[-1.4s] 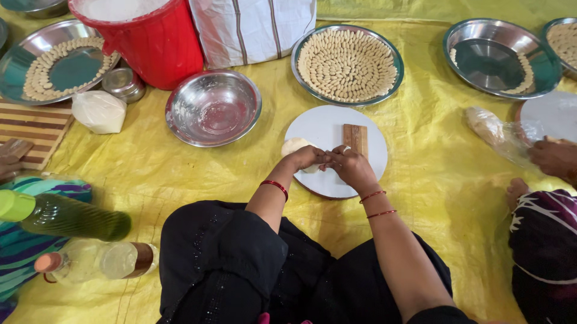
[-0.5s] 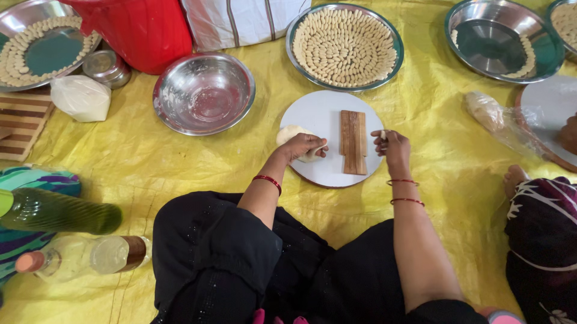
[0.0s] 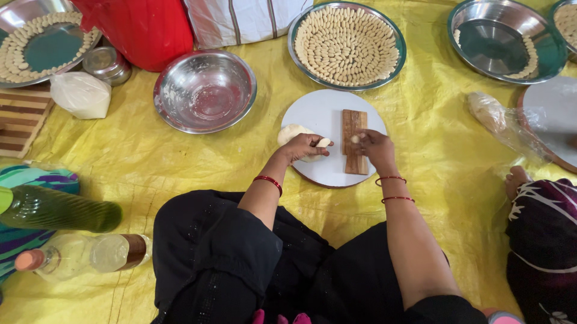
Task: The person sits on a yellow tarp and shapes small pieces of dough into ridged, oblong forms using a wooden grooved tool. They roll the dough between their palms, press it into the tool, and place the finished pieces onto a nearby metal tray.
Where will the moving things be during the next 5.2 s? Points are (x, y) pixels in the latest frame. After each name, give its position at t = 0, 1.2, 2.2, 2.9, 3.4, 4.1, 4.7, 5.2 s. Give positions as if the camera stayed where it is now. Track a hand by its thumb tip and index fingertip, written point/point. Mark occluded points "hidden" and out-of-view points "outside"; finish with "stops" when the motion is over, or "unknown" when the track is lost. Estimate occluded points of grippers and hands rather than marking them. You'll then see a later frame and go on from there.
small dough piece: (355, 139) (328, 126) stops
left hand: (327, 152)/(331, 144) (327, 150)/(322, 129) (328, 147)/(321, 132) (320, 131)/(323, 134) (329, 149)/(324, 131) (324, 152)/(331, 140) (328, 149)/(328, 136) (309, 134)/(316, 122)
right hand: (361, 133)/(357, 131) (329, 151)/(328, 151) (346, 130)/(348, 135) (321, 157)/(322, 148) (325, 159)/(321, 148) (344, 140)/(341, 145) (352, 124)/(351, 135) (323, 140)/(324, 135)

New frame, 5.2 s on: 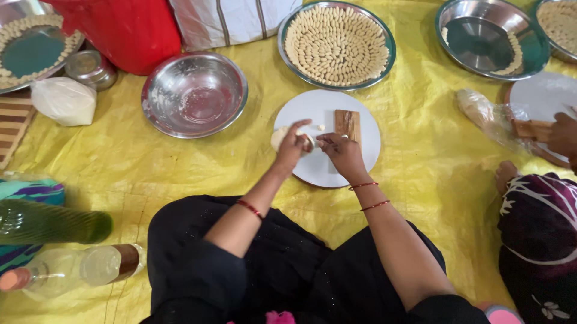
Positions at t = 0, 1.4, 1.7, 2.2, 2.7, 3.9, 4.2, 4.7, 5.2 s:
rolled strip of dough: (311, 141) hidden (306, 118) (260, 118) hidden hidden hidden (291, 128) (292, 132)
left hand: (306, 137)/(311, 125) (250, 101)/(270, 89) (284, 120)/(309, 114) (242, 94)/(262, 85) (275, 114)/(300, 107) (267, 108)/(293, 97) (286, 110)/(284, 95) (285, 111)/(306, 123) (297, 125)/(297, 141)
right hand: (320, 143)/(321, 138) (254, 143)/(271, 110) (310, 99)/(326, 91) (244, 146)/(268, 115) (273, 110)/(307, 90) (290, 105)/(307, 91) (288, 109)/(294, 98) (293, 118)/(292, 110) (296, 123)/(291, 120)

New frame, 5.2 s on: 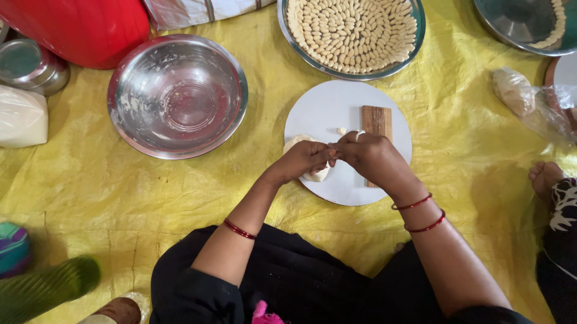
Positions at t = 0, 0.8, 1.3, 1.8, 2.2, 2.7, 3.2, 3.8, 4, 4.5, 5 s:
small dough piece: hidden (365, 142) (361, 142) (356, 141) stops
small dough piece: hidden hidden hidden hidden hidden (363, 143) (355, 166) stops
left hand: (335, 152)/(331, 168) (329, 145)/(338, 143) (336, 157)/(322, 123) (334, 159)/(333, 171) (332, 161)/(328, 175) (328, 148)/(336, 159) (331, 154)/(322, 125) (333, 161)/(330, 128) (331, 165)/(331, 129) (331, 163)/(336, 127) (327, 149)/(321, 121)
right hand: (338, 156)/(332, 151) (368, 138)/(376, 138) (333, 173)/(327, 154) (342, 160)/(328, 151) (339, 163)/(342, 165) (377, 139)/(374, 144) (346, 152)/(343, 142) (338, 165)/(328, 150) (337, 163)/(333, 160) (347, 168)/(352, 178) (361, 143)/(367, 141)

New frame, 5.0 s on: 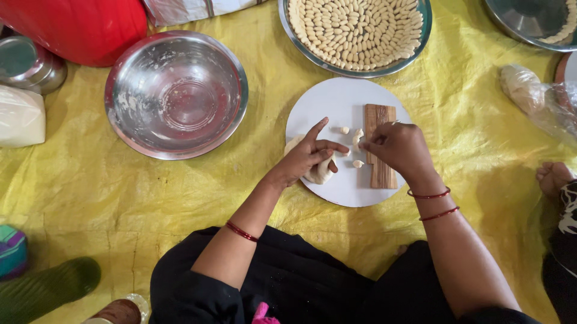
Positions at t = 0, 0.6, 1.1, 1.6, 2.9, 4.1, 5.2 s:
small dough piece: (362, 144) hidden hidden hidden (352, 169) hidden hidden
left hand: (331, 148)/(325, 119) (337, 163)/(324, 118) (341, 161)/(338, 126) (334, 163)/(338, 124) (310, 130)/(301, 105) (405, 246)/(431, 201) (392, 278)/(486, 286)
right hand: (366, 142)/(373, 139) (341, 170)/(334, 165) (342, 158)/(341, 157) (345, 163)/(344, 161) (372, 139)/(380, 137) outside/(413, 243) outside

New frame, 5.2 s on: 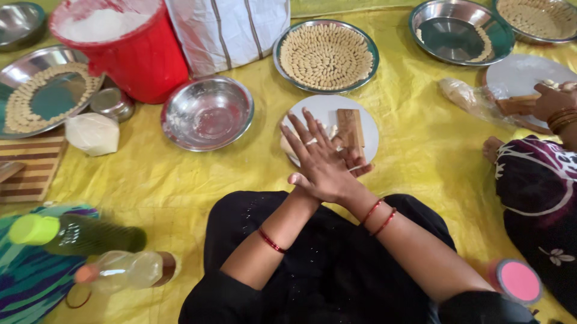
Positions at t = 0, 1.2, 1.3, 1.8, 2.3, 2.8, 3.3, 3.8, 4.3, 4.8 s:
rolled strip of dough: hidden (348, 103) (356, 109) (338, 115) (335, 109) (337, 103) (356, 79) (347, 71) (342, 69) (342, 69)
left hand: (303, 130)/(352, 126) (332, 119)/(330, 116) (345, 146)/(347, 127) (336, 148)/(340, 141) (338, 148)/(341, 139) (340, 144)/(339, 139) (337, 143)/(340, 141) (339, 144)/(338, 140) (311, 97)/(311, 90) (284, 92)/(305, 86)
right hand: (288, 182)/(286, 127) (347, 107)/(349, 103) (354, 112)/(358, 109) (337, 120)/(338, 117) (334, 112)/(339, 96) (339, 110)/(340, 103) (356, 74)/(357, 76) (348, 72)/(350, 72) (327, 95)/(328, 95) (300, 109)/(307, 101)

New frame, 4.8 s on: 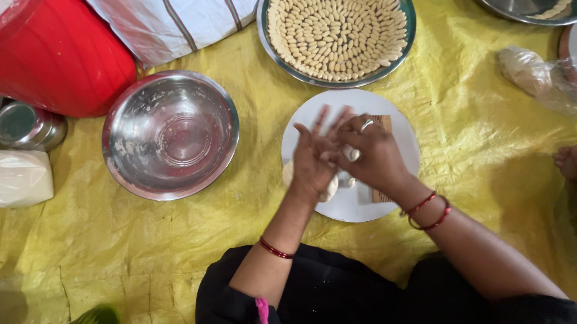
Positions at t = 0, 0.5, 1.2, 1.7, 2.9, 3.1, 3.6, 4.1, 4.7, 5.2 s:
small dough piece: hidden hidden hidden (317, 169) (375, 129) (374, 122) (376, 119) (387, 95) (380, 67) hidden
left hand: (300, 122)/(331, 107) (331, 134)/(368, 119) (305, 134)/(338, 142) (274, 124)/(317, 104) (384, 205)/(385, 184) (382, 201)/(384, 183) (378, 194)/(385, 182) (372, 194)/(383, 180) (378, 193)/(383, 179) (387, 193)/(389, 181)
right hand: (329, 156)/(338, 141) (295, 189)/(284, 131) (299, 200)/(279, 160) (321, 175)/(322, 162) (374, 132)/(383, 108) (373, 111)/(384, 104) (378, 116)/(382, 110) (386, 100)/(394, 94) (388, 72)/(382, 67) (392, 69)/(382, 68)

